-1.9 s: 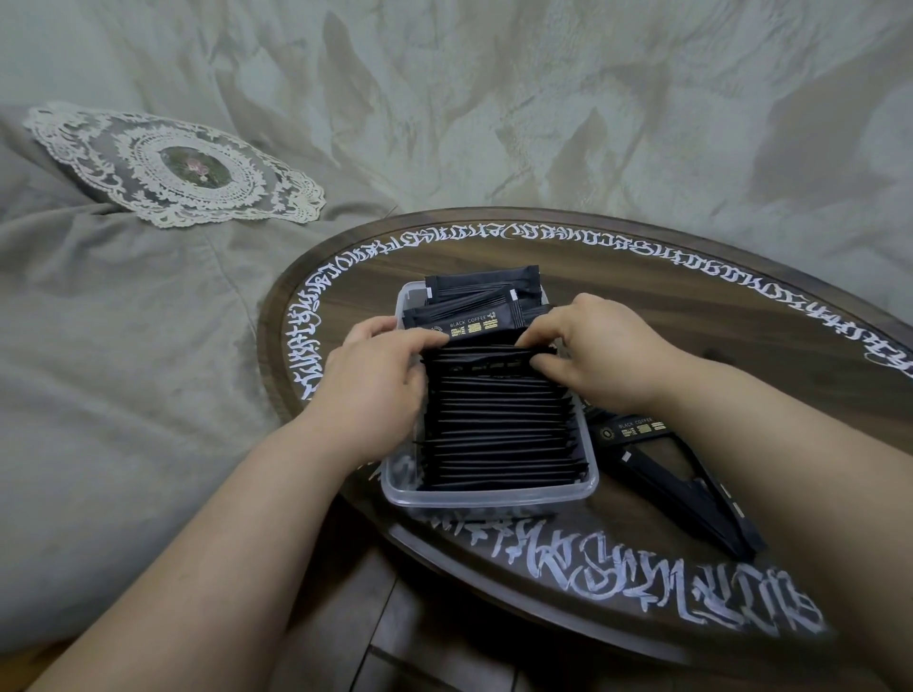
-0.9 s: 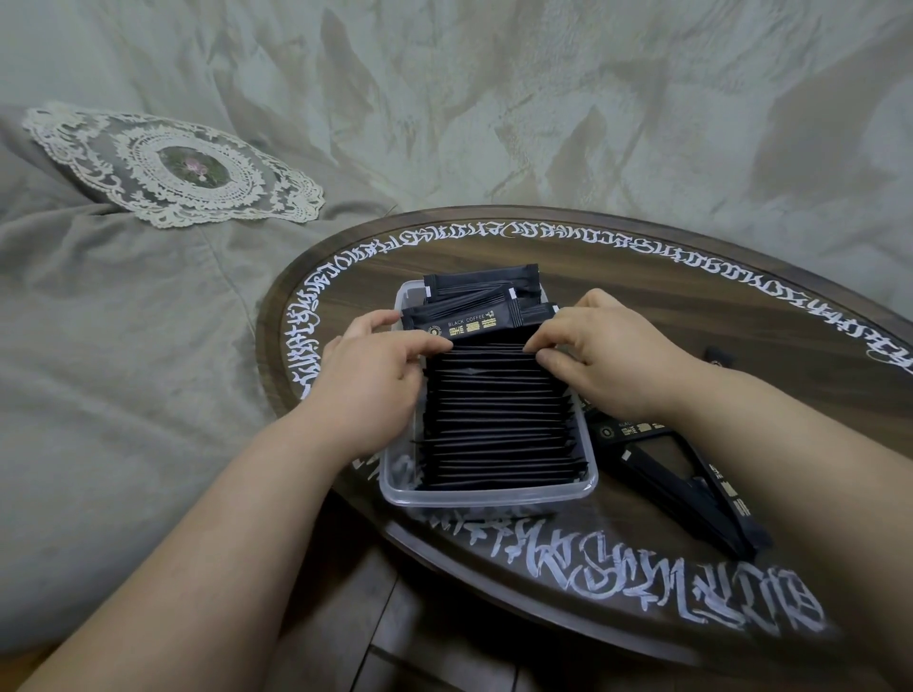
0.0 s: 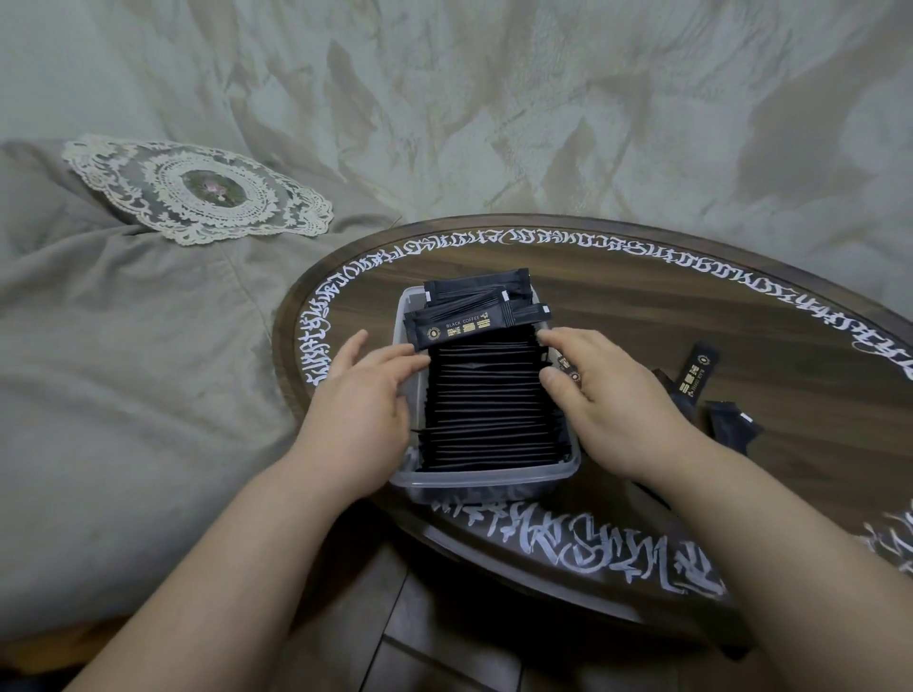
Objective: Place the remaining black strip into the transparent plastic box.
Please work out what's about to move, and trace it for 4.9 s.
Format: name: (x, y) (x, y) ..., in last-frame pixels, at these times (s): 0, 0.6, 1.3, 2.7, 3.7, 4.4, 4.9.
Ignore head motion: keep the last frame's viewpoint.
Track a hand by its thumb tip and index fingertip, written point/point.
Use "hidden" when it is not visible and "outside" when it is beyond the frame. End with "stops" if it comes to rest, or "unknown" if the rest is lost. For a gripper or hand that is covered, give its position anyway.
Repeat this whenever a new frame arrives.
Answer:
left hand: (391, 381)/(426, 339) (410, 407)/(406, 358) (393, 425)/(411, 358) (456, 343)/(461, 327) (446, 325)/(446, 319) (436, 322)/(453, 315) (437, 315)/(437, 314)
right hand: (543, 361)/(534, 319) (549, 392)/(561, 350) (538, 397)/(544, 358) (524, 318)/(521, 301) (510, 303)/(512, 305) (524, 288)/(510, 284) (515, 305)/(499, 307)

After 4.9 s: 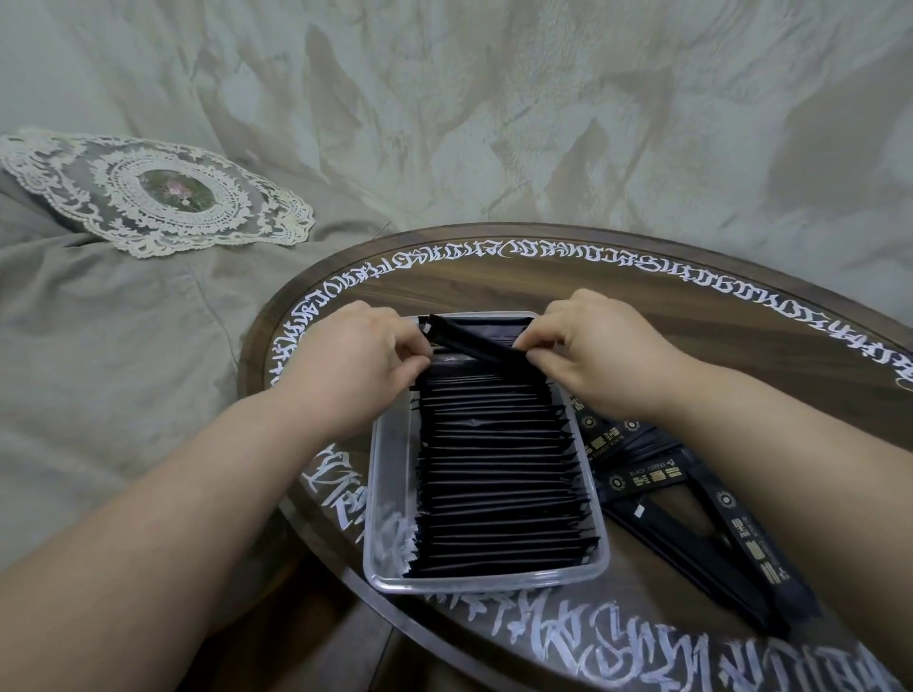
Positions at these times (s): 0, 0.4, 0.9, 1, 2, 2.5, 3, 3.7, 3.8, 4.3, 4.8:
left hand: (430, 354)/(430, 351) (423, 346)/(431, 333) (441, 356)/(444, 345) (440, 355)/(446, 340) (442, 366)/(448, 326) (433, 343)/(435, 325) (431, 338)/(437, 312) (444, 350)/(462, 338) (425, 355)/(458, 331) (408, 375)/(445, 325) (402, 372)/(449, 328)
right hand: (523, 345)/(503, 344) (512, 359)/(496, 346) (499, 367)/(504, 355) (501, 367)/(502, 343) (498, 355)/(499, 326) (510, 335)/(504, 297) (512, 323)/(505, 314) (506, 356)/(494, 347) (508, 351)/(496, 344) (513, 352)/(497, 334) (511, 376)/(505, 328)

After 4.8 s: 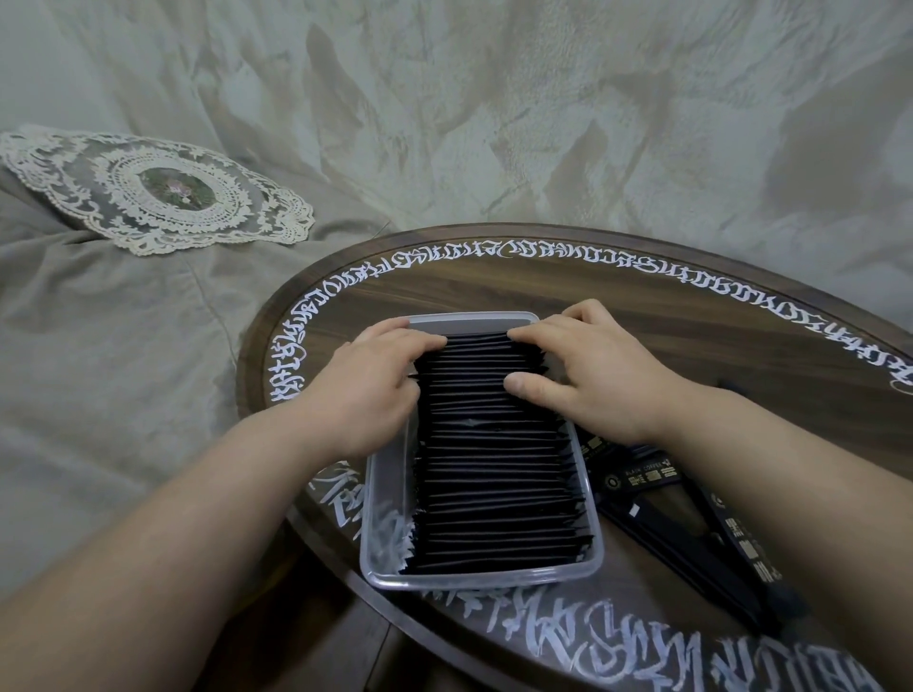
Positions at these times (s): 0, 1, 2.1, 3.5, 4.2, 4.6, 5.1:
left hand: (401, 371)/(447, 328) (440, 423)/(445, 427) (437, 415)/(433, 427) (388, 359)/(441, 322) (486, 479)/(502, 429) (536, 563)/(551, 504) (680, 592)/(703, 517)
right hand: (508, 375)/(502, 328) (536, 421)/(540, 426) (544, 422)/(549, 433) (513, 363)/(507, 323) (593, 499)/(577, 412) (696, 585)/(693, 485) (770, 527)/(780, 491)

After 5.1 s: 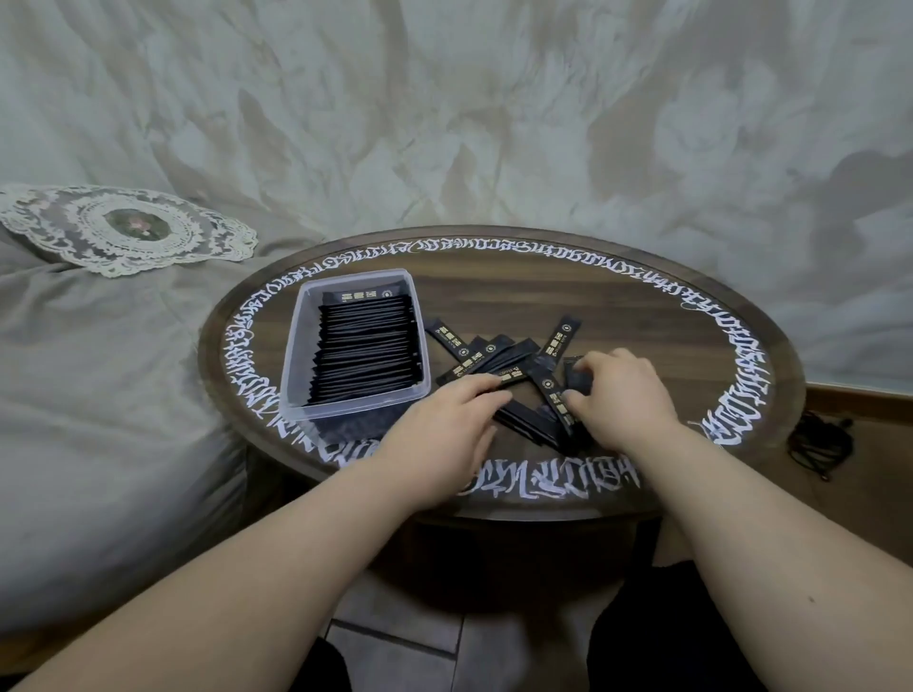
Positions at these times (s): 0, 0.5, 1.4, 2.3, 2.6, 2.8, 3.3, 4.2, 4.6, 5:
stack of black sachets: (525, 391) (532, 396) (529, 411) (517, 430) (522, 432) (526, 432) (521, 434) (530, 432) stops
left hand: (494, 420)/(509, 377) (525, 413)/(516, 375) (513, 429)/(505, 381) (504, 451)/(505, 386) (499, 443)/(503, 384) (516, 449)/(510, 387) (504, 443)/(511, 392) (510, 432)/(513, 424) (522, 431)/(513, 416) (522, 452)/(526, 394)
right hand: (562, 385)/(576, 367) (538, 405)/(555, 371) (540, 430)/(531, 405) (520, 453)/(541, 420) (570, 439)/(578, 414) (543, 435)/(558, 411) (522, 442)/(524, 426) (540, 432)/(534, 417) (531, 435)/(526, 417) (542, 427)/(535, 415)

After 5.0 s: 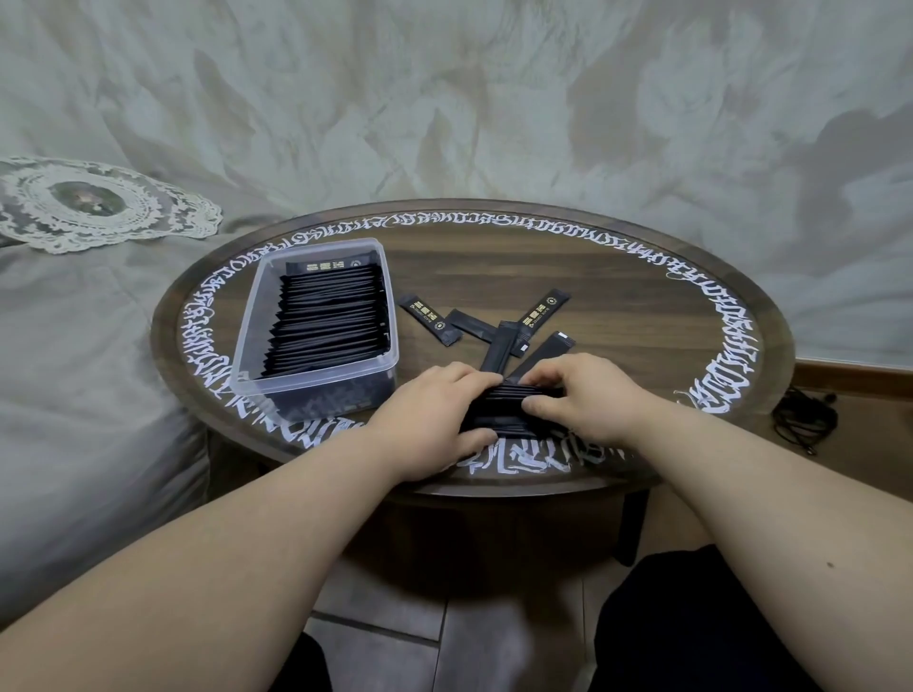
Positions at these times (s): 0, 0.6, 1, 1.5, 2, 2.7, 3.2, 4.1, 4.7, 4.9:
transparent plastic box: (317, 328) (317, 328) (317, 328) (317, 328) (317, 328) (331, 331) (364, 347) stops
stack of black sachets: (511, 408) (508, 399) (502, 396) (507, 397) (444, 358) (412, 265) (405, 246) (415, 233) stops
left hand: (500, 426)/(504, 366) (481, 411)/(487, 350) (476, 403)/(484, 351) (480, 399)/(490, 352) (421, 370)/(434, 311) (248, 272)/(252, 256) (275, 298)/(275, 276) (326, 277)/(349, 275) (334, 272)/(354, 269) (340, 272)/(359, 274)
right hand: (522, 399)/(514, 387) (522, 417)/(520, 379) (516, 409)/(505, 379) (500, 415)/(511, 387) (444, 376)/(445, 349) (414, 281)/(418, 263) (405, 260)/(412, 247) (416, 246)/(423, 233) stops

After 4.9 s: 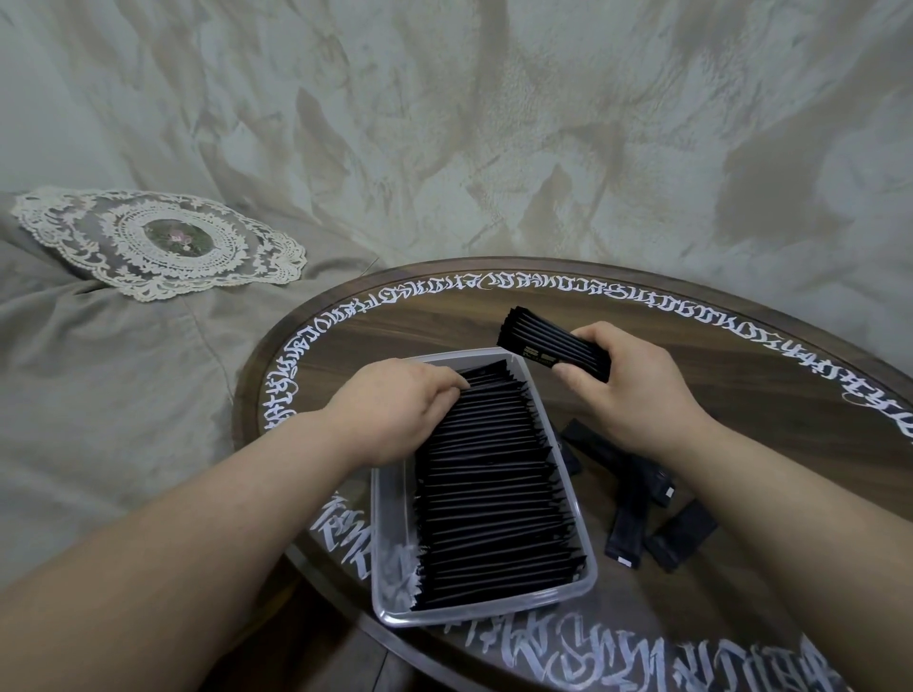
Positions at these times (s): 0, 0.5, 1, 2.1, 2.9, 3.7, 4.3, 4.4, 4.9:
stack of black sachets: (553, 344) (548, 338) (539, 339) (468, 365) (471, 369) (460, 372) (462, 369) stops
left hand: (456, 382)/(471, 376) (455, 378)/(469, 375) (449, 380)/(473, 370) (424, 369)/(436, 347) (430, 368)/(457, 340) (405, 370)/(428, 349) (425, 392)/(431, 389) (433, 391)/(430, 387) (427, 385)/(432, 382)
right hand: (555, 363)/(560, 342) (550, 357)/(555, 338) (541, 355)/(542, 333) (475, 372)/(464, 322) (504, 354)/(483, 328) (503, 368)/(486, 339) (505, 377)/(499, 371) (503, 376)/(498, 372) (514, 392)/(509, 372)

